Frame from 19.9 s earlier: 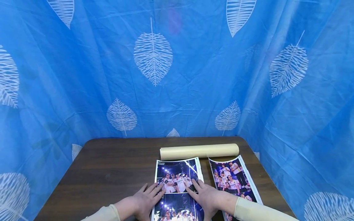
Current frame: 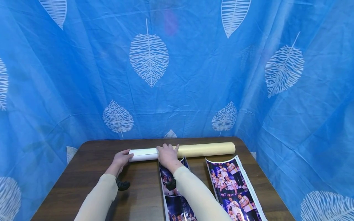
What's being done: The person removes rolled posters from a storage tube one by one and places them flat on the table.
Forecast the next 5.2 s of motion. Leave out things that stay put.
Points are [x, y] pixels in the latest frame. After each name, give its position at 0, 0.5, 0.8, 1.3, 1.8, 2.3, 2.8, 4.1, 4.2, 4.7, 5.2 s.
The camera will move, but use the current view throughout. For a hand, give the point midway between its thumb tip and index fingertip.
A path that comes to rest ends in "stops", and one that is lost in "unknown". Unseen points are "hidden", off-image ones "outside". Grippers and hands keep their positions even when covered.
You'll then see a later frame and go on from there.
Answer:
glossy group photo poster with white back: [144, 155] [142, 155] [142, 155] [141, 155] [139, 155] [136, 155] [134, 155] [131, 155] [131, 156] [129, 156] [128, 157]
left hand: [131, 153] [129, 153] [127, 153] [125, 153] [121, 155] [115, 153] [112, 154] [104, 155] [104, 155] [101, 155] [97, 157]

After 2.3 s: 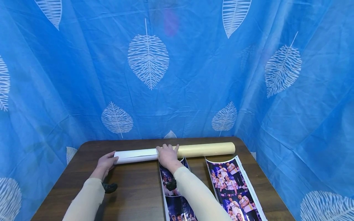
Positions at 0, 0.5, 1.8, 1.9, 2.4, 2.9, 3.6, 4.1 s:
glossy group photo poster with white back: [136, 156] [135, 156] [131, 157] [131, 157] [129, 157] [128, 158] [126, 159] [124, 160]
left hand: [116, 155] [112, 155] [104, 156] [104, 156] [101, 157] [97, 159] [93, 160] [90, 162]

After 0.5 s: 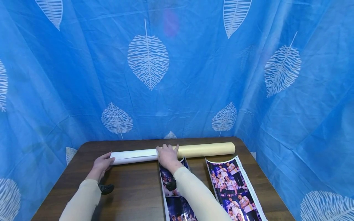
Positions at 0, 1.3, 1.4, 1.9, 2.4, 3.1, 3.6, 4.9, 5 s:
glossy group photo poster with white back: [134, 157] [131, 157] [131, 157] [129, 157] [128, 158] [126, 160] [124, 161] [119, 155] [118, 154]
left hand: [112, 156] [104, 157] [104, 157] [101, 158] [97, 159] [93, 161] [90, 163] [83, 158] [82, 156]

